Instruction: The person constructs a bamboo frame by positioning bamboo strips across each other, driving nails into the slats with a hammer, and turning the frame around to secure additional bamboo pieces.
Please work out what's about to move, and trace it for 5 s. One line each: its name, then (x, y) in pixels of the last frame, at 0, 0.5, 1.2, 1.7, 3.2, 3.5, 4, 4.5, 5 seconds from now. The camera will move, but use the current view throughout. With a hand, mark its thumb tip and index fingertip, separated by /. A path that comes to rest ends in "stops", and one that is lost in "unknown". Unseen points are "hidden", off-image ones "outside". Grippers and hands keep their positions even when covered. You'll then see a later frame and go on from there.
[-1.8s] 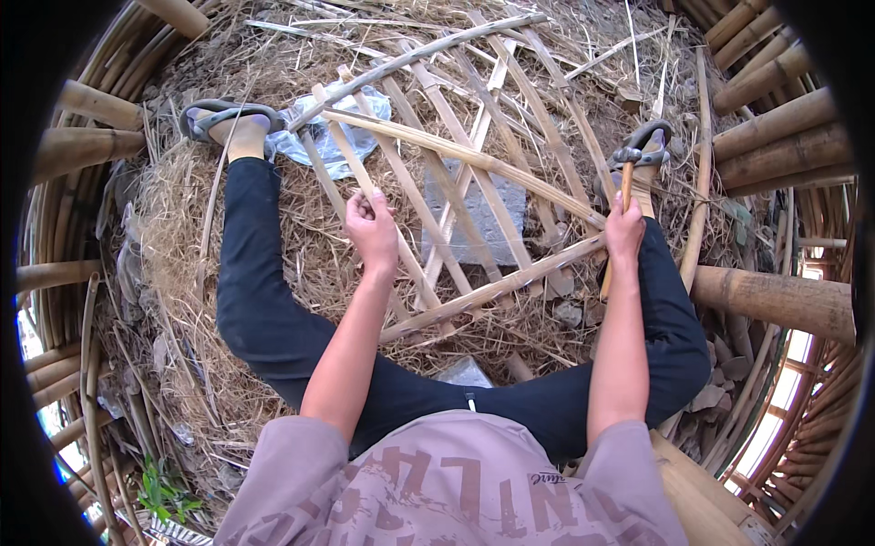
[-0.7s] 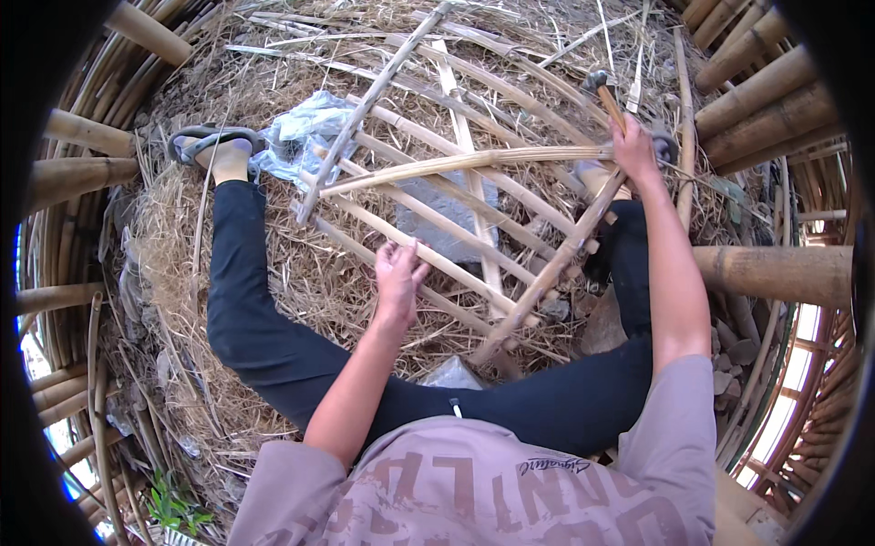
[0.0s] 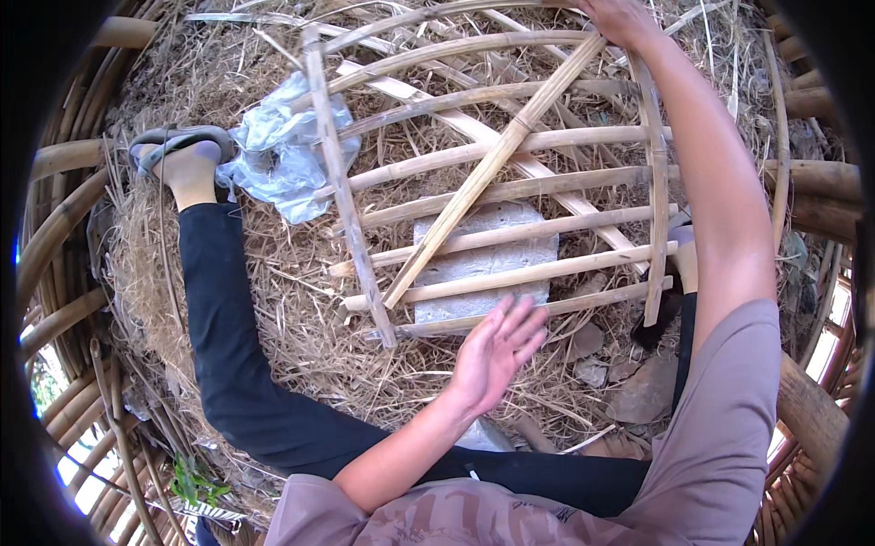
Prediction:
bamboo slat frame: (492, 171) (479, 169) (478, 177) (449, 166) (451, 182) (455, 188) (454, 196) (454, 198) (460, 187)
wooden-handled hammer: (686, 58) (662, 24) (658, 124) (622, 50) (768, 379) (730, 412) (714, 403) (712, 397) (699, 388)
left hand: (489, 312)/(501, 289) (305, 169)/(275, 160) (353, 157)/(296, 155) (337, 216)/(296, 221) (462, 283)/(452, 263) (465, 287)/(454, 262) (465, 290)/(449, 252) (470, 305)/(419, 238) (476, 298)/(417, 228)
right hand: (579, 0)/(584, 2) (651, 37)/(662, 39) (649, 130)/(654, 133) (612, 58)/(620, 57) (750, 387)/(746, 352) (718, 416)/(702, 405) (700, 409)/(682, 401) (697, 406)/(679, 399) (682, 397)/(666, 384)

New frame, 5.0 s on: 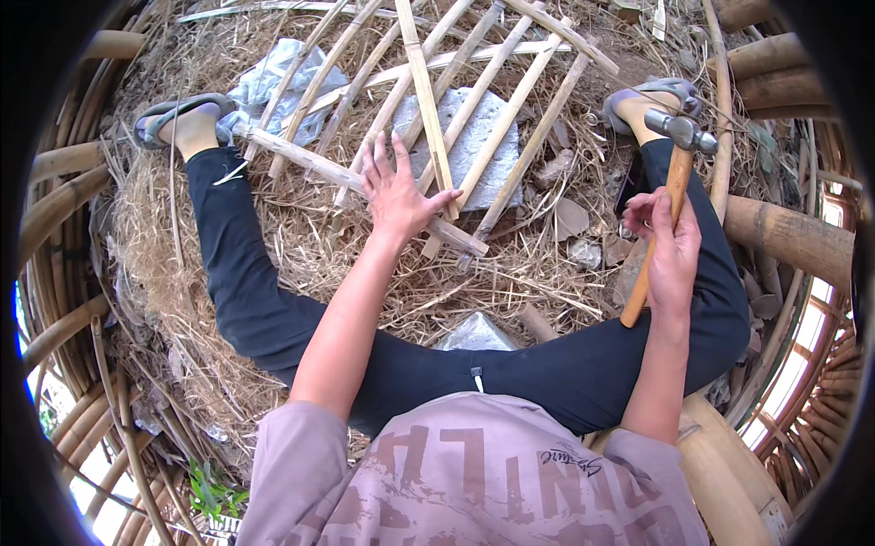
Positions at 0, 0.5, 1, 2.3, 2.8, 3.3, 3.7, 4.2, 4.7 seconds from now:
wooden-handled hammer: (675, 184) (553, 148) (464, 110) (465, 121) stops
left hand: (455, 193)/(393, 135) (444, 192)/(378, 137) (439, 189)/(372, 152) (253, 97)/(245, 91) (182, 43)/(156, 38) (257, 120)/(255, 115) (260, 119)/(258, 115) (257, 113)/(255, 114) (244, 109)/(245, 112)
right hand: (663, 194)/(644, 195) (515, 163)/(538, 172) (435, 151)/(477, 131) (434, 158)/(475, 147) stops

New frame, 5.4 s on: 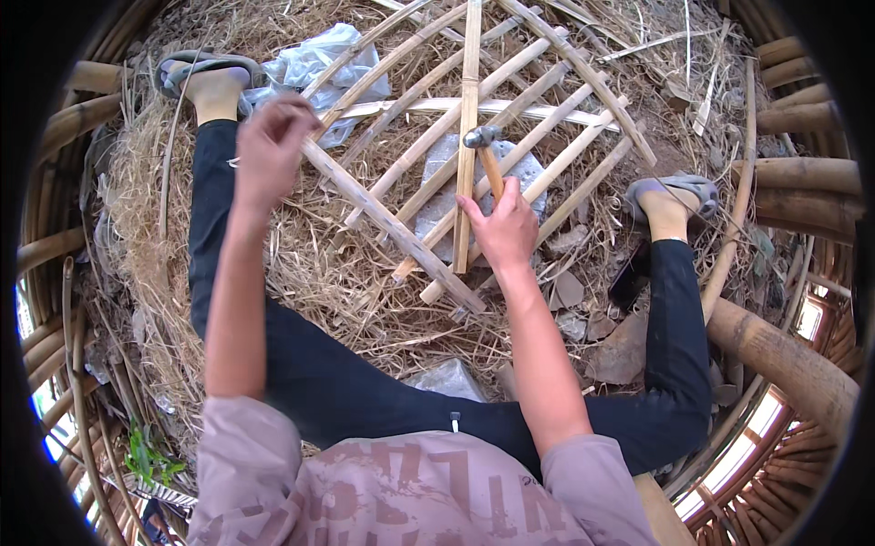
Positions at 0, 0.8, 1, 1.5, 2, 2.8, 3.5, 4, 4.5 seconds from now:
bamboo slat frame: (465, 130) (457, 121) (459, 117) (458, 118) (459, 123) (461, 129) (460, 137) (459, 139) (470, 154)
wooden-handled hammer: (491, 168) (493, 171) (491, 165) (474, 156) (475, 157) (471, 161) (473, 163) (474, 163) (484, 167)
small metal nail: hidden hidden hidden hidden hidden (409, 314) (435, 290) (449, 277) hidden
left hand: (312, 118)/(312, 113) (262, 153)/(260, 144) (295, 241)/(294, 233) (329, 297)/(325, 291) (345, 313)/(338, 309) (412, 321)/(408, 310) (397, 322)/(397, 310) (448, 284)/(445, 265) (443, 260)/(448, 248)
right hand: (460, 201)/(502, 193) (462, 206)/(503, 193) (460, 201)/(503, 187) (447, 190)/(489, 174) (448, 193)/(487, 179) (445, 193)/(484, 179) (446, 194)/(485, 182) (449, 196)/(488, 183) (451, 196)/(494, 185)

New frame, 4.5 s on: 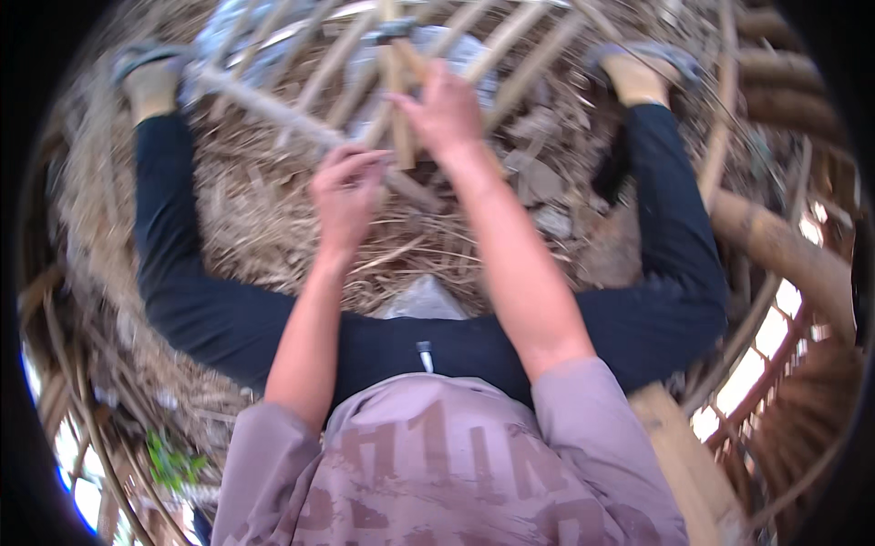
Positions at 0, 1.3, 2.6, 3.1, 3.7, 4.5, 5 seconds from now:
bamboo slat frame: (394, 52) (385, 51) (385, 60) (385, 66) (382, 81) stops
wooden-handled hammer: (413, 61) (407, 61) (409, 64) (408, 64) (415, 71) (415, 74) (441, 96)
left hand: (381, 164)/(384, 150) (394, 162)/(393, 151) stops
right hand: (380, 97)/(429, 79) (382, 101)/(430, 81) (383, 101)/(431, 83) (383, 99)/(430, 83) (388, 94)/(424, 76) (386, 93)/(426, 73) (394, 150)/(453, 128)

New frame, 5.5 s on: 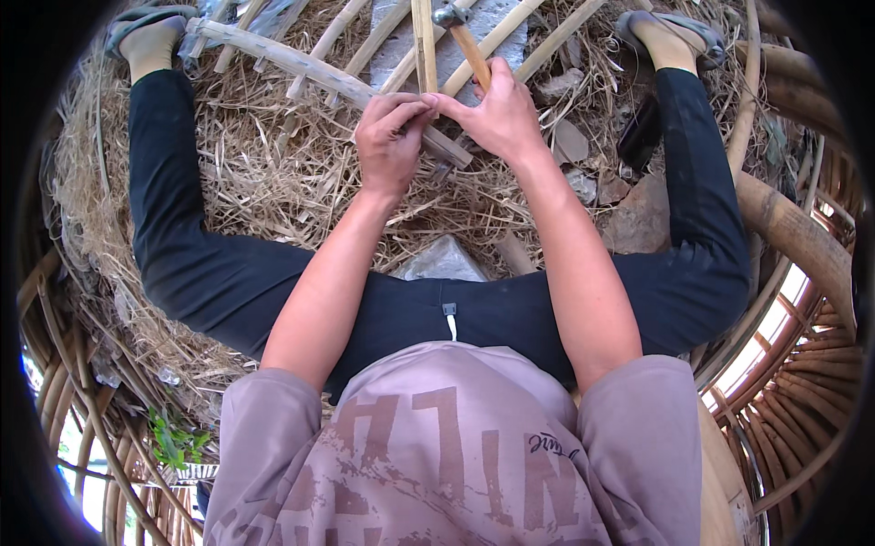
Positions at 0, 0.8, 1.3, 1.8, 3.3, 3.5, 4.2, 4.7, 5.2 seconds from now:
bamboo slat frame: (410, 25) (411, 35) (415, 41) (415, 41) (415, 41) (415, 41) (411, 52) (414, 55) (415, 46)
wooden-handled hammer: (470, 51) (468, 53) (489, 59) (501, 60) (513, 120) (515, 118) (467, 43) (454, 45) (440, 38)
small metal nail: hidden hidden (426, 104) (433, 111) (441, 109) (443, 109) (430, 105) stops
right hand: (422, 105)/(483, 77) (420, 107)/(478, 75) (437, 73)/(481, 83) (453, 65)/(488, 82) (527, 146)/(526, 118) (524, 141)/(527, 120) (439, 78)/(469, 45) (434, 70)/(453, 41) (438, 73)/(455, 45)

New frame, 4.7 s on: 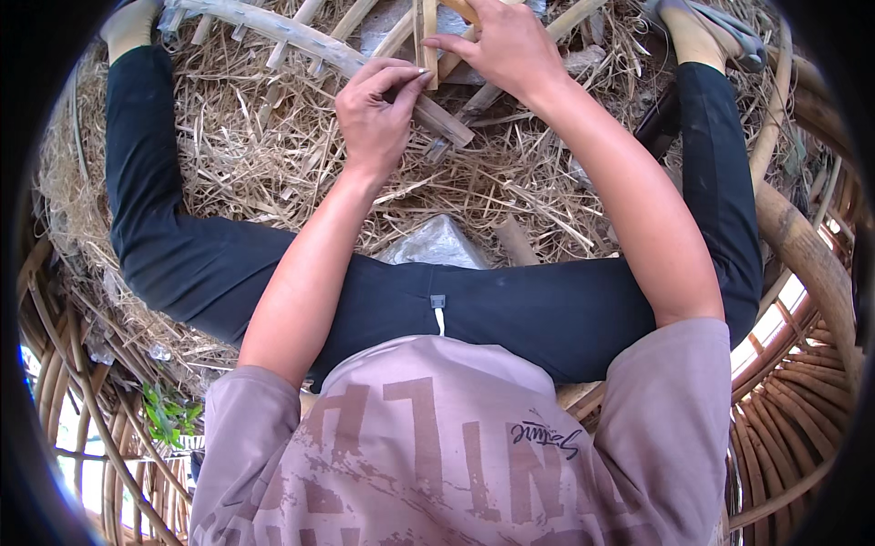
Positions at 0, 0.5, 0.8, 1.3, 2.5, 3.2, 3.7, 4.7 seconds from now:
wooden-handled hammer: (461, 8) outside (478, 31) (516, 109) (539, 91) (513, 104) (536, 75) (528, 90)
small metal nail: (428, 72) (434, 76) (437, 79) hidden (446, 73) stops
left hand: (428, 76)/(422, 68) (426, 77)/(426, 68) (428, 82)/(429, 73) (433, 83)/(433, 75) (437, 82)/(438, 73) (441, 84)/(440, 78) (444, 81)/(437, 72) (447, 79)/(443, 77)
right hand: (436, 34)/(460, 3) (441, 37)/(463, 8) (478, 61)/(502, 54) (522, 130)/(542, 115) (540, 121)/(547, 109) (526, 130)/(536, 117) (539, 102)/(550, 97) (533, 116)/(546, 109)

